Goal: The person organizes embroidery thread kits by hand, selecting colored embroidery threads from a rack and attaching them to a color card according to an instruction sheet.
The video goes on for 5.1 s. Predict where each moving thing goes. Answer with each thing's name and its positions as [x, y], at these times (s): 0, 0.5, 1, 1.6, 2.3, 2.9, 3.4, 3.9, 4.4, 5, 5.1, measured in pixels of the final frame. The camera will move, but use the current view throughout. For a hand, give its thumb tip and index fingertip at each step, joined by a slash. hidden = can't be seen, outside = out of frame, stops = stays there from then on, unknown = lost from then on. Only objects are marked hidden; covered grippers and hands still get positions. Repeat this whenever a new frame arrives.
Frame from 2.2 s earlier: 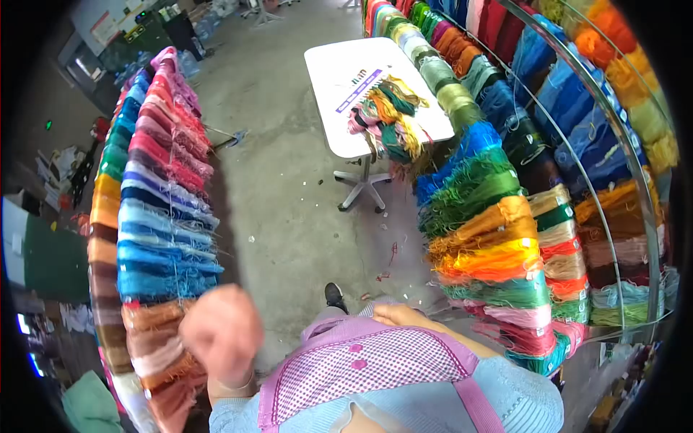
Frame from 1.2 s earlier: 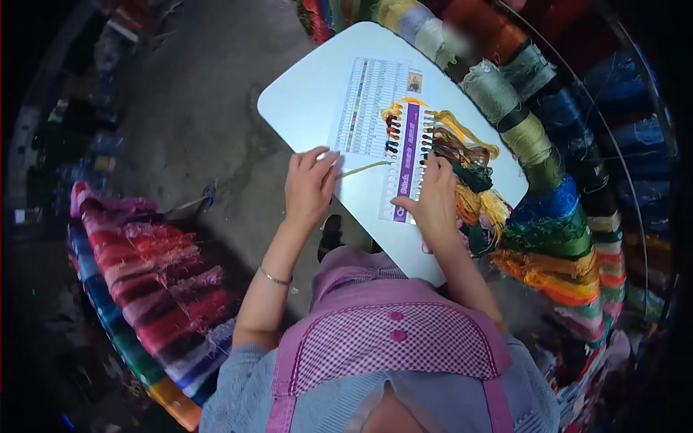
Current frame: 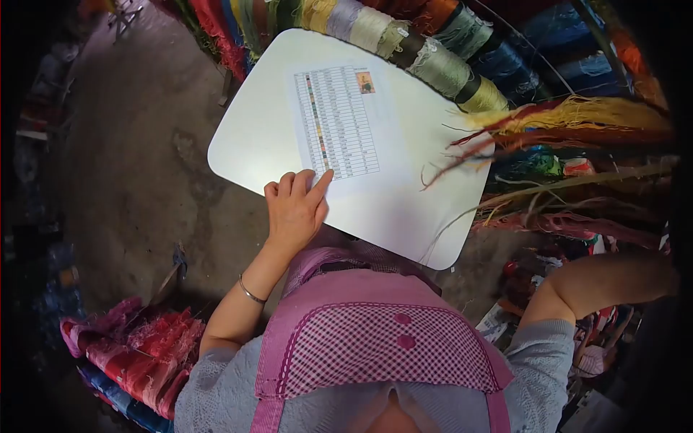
purple and white thread card with attached threads: hidden [564, 186] [423, 170] stops
sage green thread strand: hidden hidden hidden hidden hidden [438, 67] [426, 88] [423, 84] [422, 83] [469, 116] [479, 154]
left hand: [320, 198]/[331, 174] [309, 189]/[321, 165] [376, 88]/[379, 83] [389, 40]/[393, 28] [428, 60]/[434, 54] [435, 67]/[429, 65] [426, 89]/[425, 88] [422, 84]/[421, 87] [413, 82]/[414, 83] [439, 98]/[434, 98] [432, 91]/[428, 91]

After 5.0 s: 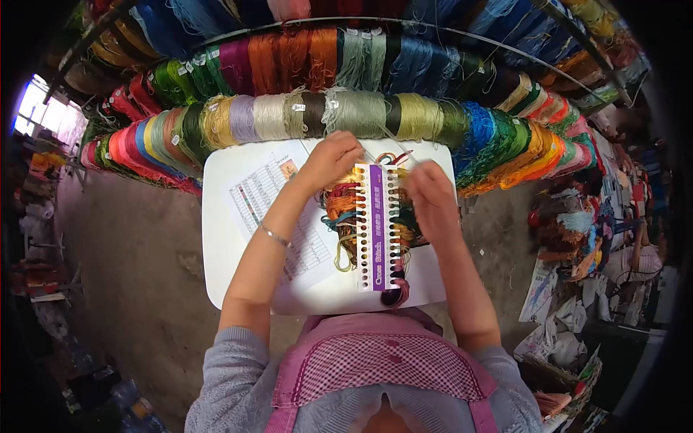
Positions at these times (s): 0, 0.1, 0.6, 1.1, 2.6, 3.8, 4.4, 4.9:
sage green thread strand: [398, 152] [432, 174] [511, 251] [394, 242] [271, 250] [292, 253] stops
olive green thread strand: hidden hidden hidden hidden hidden hidden [285, 133] [296, 155]
left hand: [361, 155]/[357, 155] [353, 147]/[350, 148] [335, 143]/[330, 137] [364, 259]/[365, 244] [182, 245]/[190, 255] [287, 122]/[281, 125] [282, 133]/[280, 136] [285, 158]/[286, 158]
right hand: [421, 174]/[416, 176] [461, 208]/[458, 210] [530, 266]/[527, 264] [379, 245]/[378, 242] [367, 271]/[383, 240] [373, 248]/[378, 225] [339, 214]/[341, 200] [310, 160]/[300, 161]

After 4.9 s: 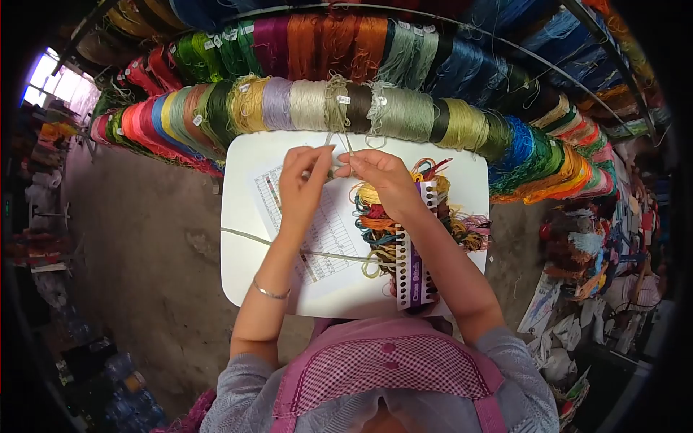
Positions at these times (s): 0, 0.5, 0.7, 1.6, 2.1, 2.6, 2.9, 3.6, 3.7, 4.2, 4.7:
olive green thread strand: [339, 154] [345, 153] [340, 159] [480, 234] [458, 214] [445, 213] [389, 188] [378, 185] [380, 197] [529, 270] [470, 313]
left hand: [327, 156]/[327, 156] [335, 141]/[342, 138] [339, 99]/[337, 90] [332, 127]/[328, 120] [318, 122]/[305, 118] [332, 106]/[325, 103] [328, 137]/[329, 140] [318, 173]/[324, 165] [298, 160]/[306, 140] [312, 110]/[318, 89] [402, 282]/[398, 277]
right hand: [354, 161]/[341, 160] [359, 159]/[347, 163] [355, 160]/[348, 166] [544, 278]/[541, 276] [495, 241]/[488, 246] [466, 233]/[461, 241] [431, 222]/[418, 223] [330, 139]/[314, 143] [354, 154]/[340, 165] [574, 312]/[574, 317] [440, 283]/[438, 277]

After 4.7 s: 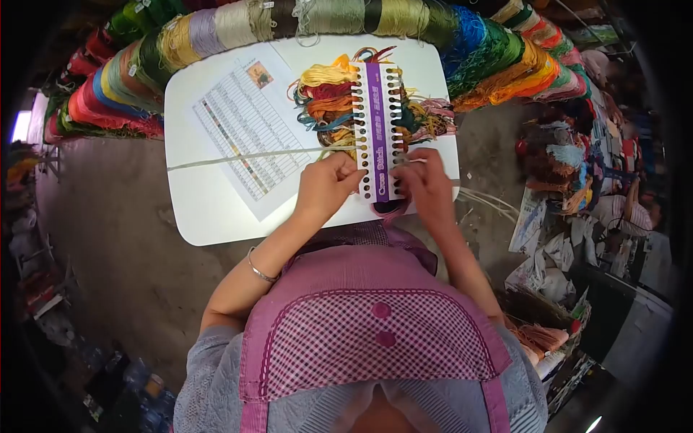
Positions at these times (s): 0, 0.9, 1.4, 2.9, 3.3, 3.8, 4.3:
purple and white thread card with attached threads: [378, 132] [375, 123] [377, 117] [377, 110] stops
olive green thread strand: [444, 184] [390, 174] [389, 167] [257, 138] stops
cream thread strand: hidden hidden hidden hidden [230, 27] [243, 48] [257, 48]
left hand: [361, 176]/[356, 172] [357, 166]/[360, 169] [366, 168]/[357, 166] [225, 38]/[218, 43] [229, 25]/[223, 27] [253, 74]/[250, 76] [249, 47]/[265, 45]
right hand: [404, 167]/[400, 161] [371, 176]/[380, 156] [371, 172]/[384, 140] [273, 103]/[270, 75] [266, 105]/[262, 85] [275, 56]/[266, 54] [267, 49]/[259, 59]

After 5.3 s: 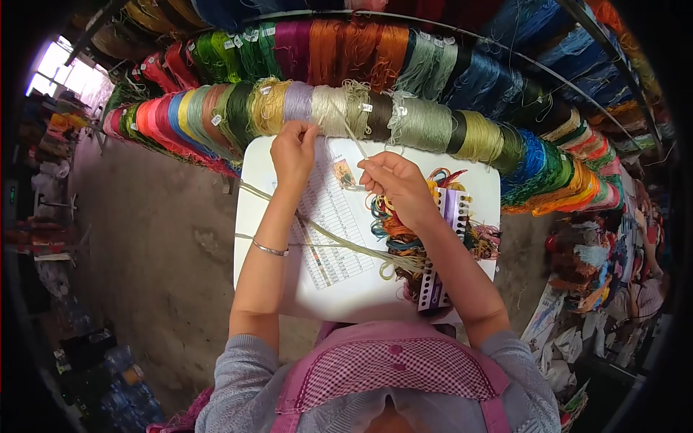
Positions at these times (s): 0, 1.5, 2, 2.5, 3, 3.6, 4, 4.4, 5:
purple and white thread card with attached threads: [444, 247] [443, 251] [445, 255] [444, 250] [444, 246] [431, 234] [430, 239] stops
cream thread strand: [361, 152] [442, 276] [448, 271] [443, 268] [437, 273] [338, 234] [310, 214] [326, 227] [326, 227]
left hand: [315, 130]/[309, 132] [415, 291]/[420, 276] [425, 290]/[430, 284] [423, 288]/[423, 286] [425, 298]/[427, 293] [273, 190]/[272, 210] [210, 158]/[209, 152] [254, 112]/[251, 108] [257, 109]/[254, 109]
right hand: [370, 165]/[362, 169] [438, 286]/[436, 282] [432, 295]/[436, 285] [430, 291]/[436, 281] [415, 293]/[439, 269] [405, 289]/[420, 265] [404, 294]/[422, 266] [329, 180]/[321, 170] [276, 115]/[271, 101]

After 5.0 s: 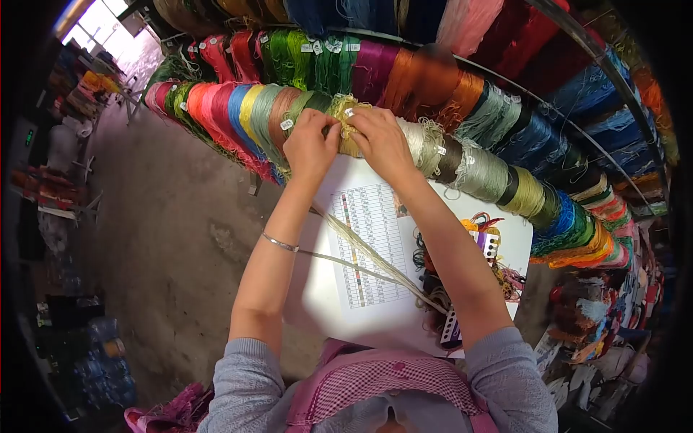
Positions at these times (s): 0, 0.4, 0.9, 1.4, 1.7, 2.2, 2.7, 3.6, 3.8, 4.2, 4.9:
pale yellow thread strand: [339, 128] [341, 127] [337, 134] [239, 236] [268, 265] [336, 275] [504, 257] [522, 303] [522, 302] [519, 301] [512, 302]
left hand: [337, 126]/[332, 125] [340, 120]/[332, 121] [333, 136]/[332, 141] [162, 314]/[162, 313] [235, 284]/[248, 273] [315, 275]/[337, 272] [303, 171]/[303, 168] [330, 129]/[327, 124] [326, 131]/[326, 128] [324, 136]/[325, 138] [325, 128]/[323, 128]
right hand: [355, 137]/[353, 122] [355, 136]/[354, 123] [354, 134]/[354, 122] [355, 135]/[354, 121] [278, 270]/[270, 257] [351, 292]/[337, 290] [570, 270]/[567, 269] [559, 275]/[553, 278] [558, 273]/[553, 278] [550, 274]/[545, 279] [539, 278]/[534, 282]

